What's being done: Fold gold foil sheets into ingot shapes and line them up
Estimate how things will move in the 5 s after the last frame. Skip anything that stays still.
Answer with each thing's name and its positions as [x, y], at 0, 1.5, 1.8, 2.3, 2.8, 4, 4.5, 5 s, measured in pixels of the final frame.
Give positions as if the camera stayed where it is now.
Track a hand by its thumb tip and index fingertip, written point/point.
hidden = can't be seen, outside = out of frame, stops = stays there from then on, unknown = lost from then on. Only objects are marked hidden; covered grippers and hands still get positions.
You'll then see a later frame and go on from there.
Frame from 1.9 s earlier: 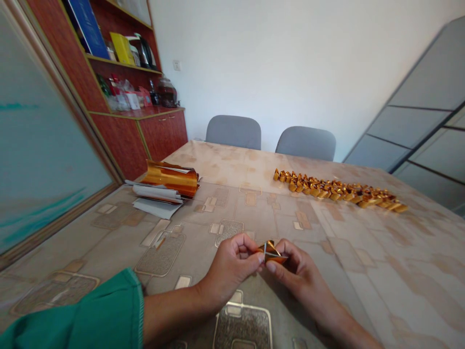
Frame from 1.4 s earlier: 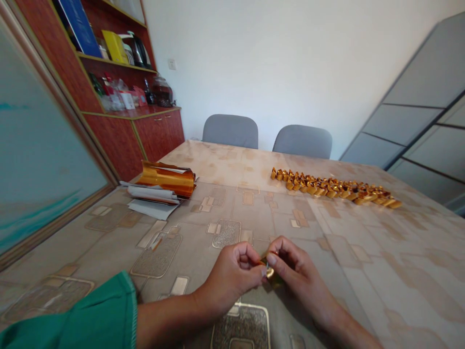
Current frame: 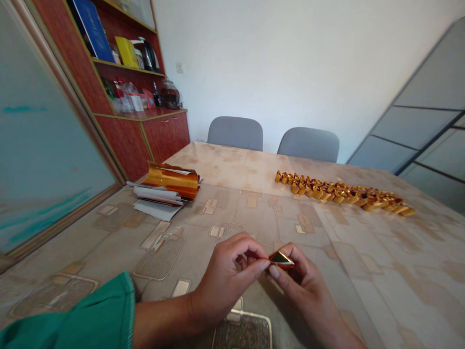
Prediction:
folded gold foil ingot: [280, 260] [277, 272] [278, 274] [280, 277] [280, 280] [272, 278] [270, 273] [271, 272]
left hand: [269, 260]/[266, 266] [275, 261]/[264, 267] [276, 263]/[264, 268] [280, 268]/[267, 270] [275, 270]/[262, 271] [279, 267]/[263, 266] [275, 262]/[263, 263] [272, 254]/[264, 266]
right hand: [272, 266]/[278, 272] [283, 265]/[273, 268] [282, 263]/[271, 273] [287, 264]/[279, 272] [283, 267]/[282, 279] [278, 265]/[279, 281] [280, 262]/[294, 299] [280, 264]/[282, 293]

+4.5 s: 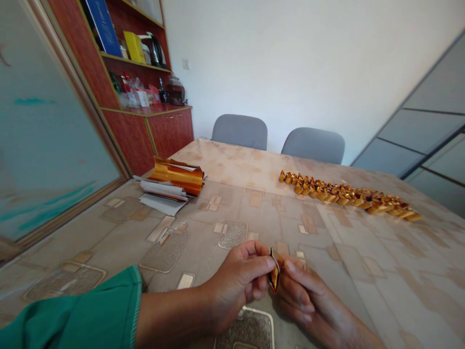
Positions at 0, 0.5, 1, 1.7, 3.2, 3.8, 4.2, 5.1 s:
folded gold foil ingot: [274, 271] [275, 270] [275, 272] [274, 274] [274, 277] [280, 260] [273, 275] [275, 251]
left hand: [280, 260]/[266, 261] [277, 253]/[267, 263] [279, 260]/[266, 264] [279, 259]/[268, 267] [281, 276]/[274, 258] [278, 262]/[279, 248] [285, 275]/[273, 258] [275, 246]/[271, 238]
right hand: [284, 261]/[297, 298] [283, 262]/[286, 291] [282, 258]/[292, 289] [281, 263]/[300, 305] [281, 262]/[284, 287] [294, 262]/[289, 282] [281, 263]/[273, 267] [278, 274]/[276, 241]

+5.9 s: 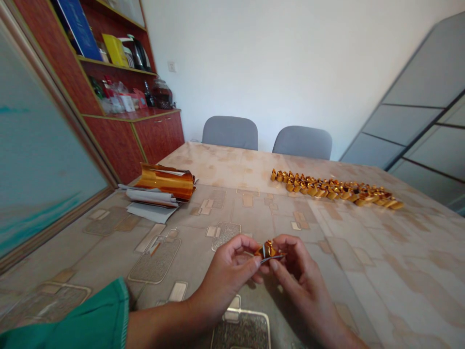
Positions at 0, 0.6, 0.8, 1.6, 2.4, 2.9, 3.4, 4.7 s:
folded gold foil ingot: [269, 251] [265, 254] [265, 255] [271, 258] [270, 265] [269, 266] [274, 277] [270, 275]
right hand: [272, 259]/[271, 250] [270, 260]/[278, 270] [268, 259]/[275, 268] unknown

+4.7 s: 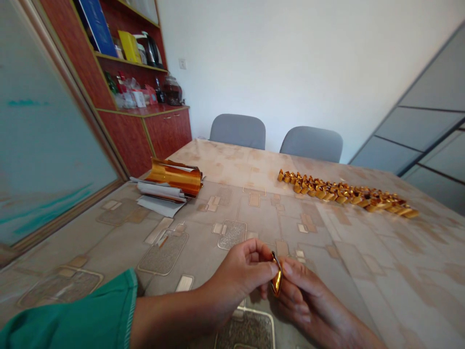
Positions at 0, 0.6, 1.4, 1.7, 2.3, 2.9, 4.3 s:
folded gold foil ingot: [277, 276] [276, 277] [275, 275] [273, 269] [288, 268] [277, 271] [281, 253]
left hand: [280, 271]/[269, 263] [286, 272]/[269, 260] [280, 278]/[271, 257] [281, 265]/[273, 253] [286, 276]/[285, 255] [278, 272]/[277, 261] [282, 266]/[280, 248]
right hand: [281, 263]/[295, 296] [282, 264]/[291, 293] [286, 268]/[284, 283] [285, 262]/[279, 266] [305, 254]/[285, 265] [287, 271]/[276, 274] [291, 253]/[283, 273]

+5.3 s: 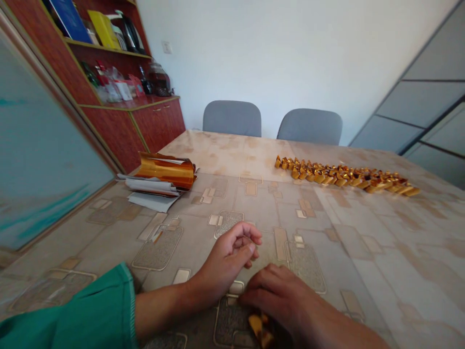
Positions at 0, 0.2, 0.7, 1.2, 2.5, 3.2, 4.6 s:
folded gold foil ingot: [260, 329] [266, 276] [271, 249] [275, 259] [272, 253] [265, 234] hidden
left hand: [260, 246]/[259, 242] [259, 244]/[251, 244] [272, 249]/[260, 243] [274, 258]/[273, 248] [273, 254]/[268, 249] [263, 237]/[257, 228] [263, 249]/[263, 239]
right hand: outside/[228, 310] [270, 296]/[247, 254] [271, 263]/[264, 232] [271, 258]/[265, 238] [272, 249]/[267, 237] [272, 253]/[270, 224] [287, 171]/[288, 169]

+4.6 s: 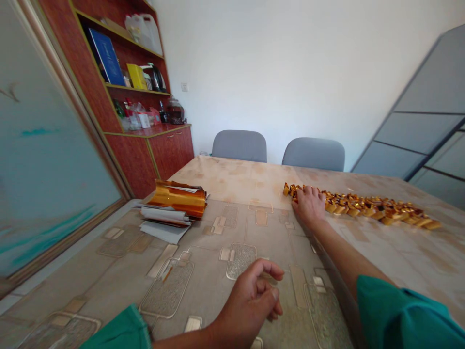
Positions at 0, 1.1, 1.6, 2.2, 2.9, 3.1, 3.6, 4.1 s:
gold foil sheet with white back: hidden hidden hidden hidden [169, 202] [169, 199] [211, 231] [285, 259]
left hand: [281, 294]/[279, 280] [214, 219]/[224, 217] [151, 214]/[167, 208] [169, 216]/[175, 218] [160, 200]/[157, 204] [158, 193]/[162, 197] [180, 210]/[189, 221] [257, 277]/[266, 251]
right hand: [296, 199]/[297, 196] [278, 218]/[274, 213] [281, 213]/[282, 206] [280, 242]/[268, 239] [274, 257]/[265, 261] [274, 256]/[264, 259] [278, 251]/[270, 225] [294, 257]/[289, 257]

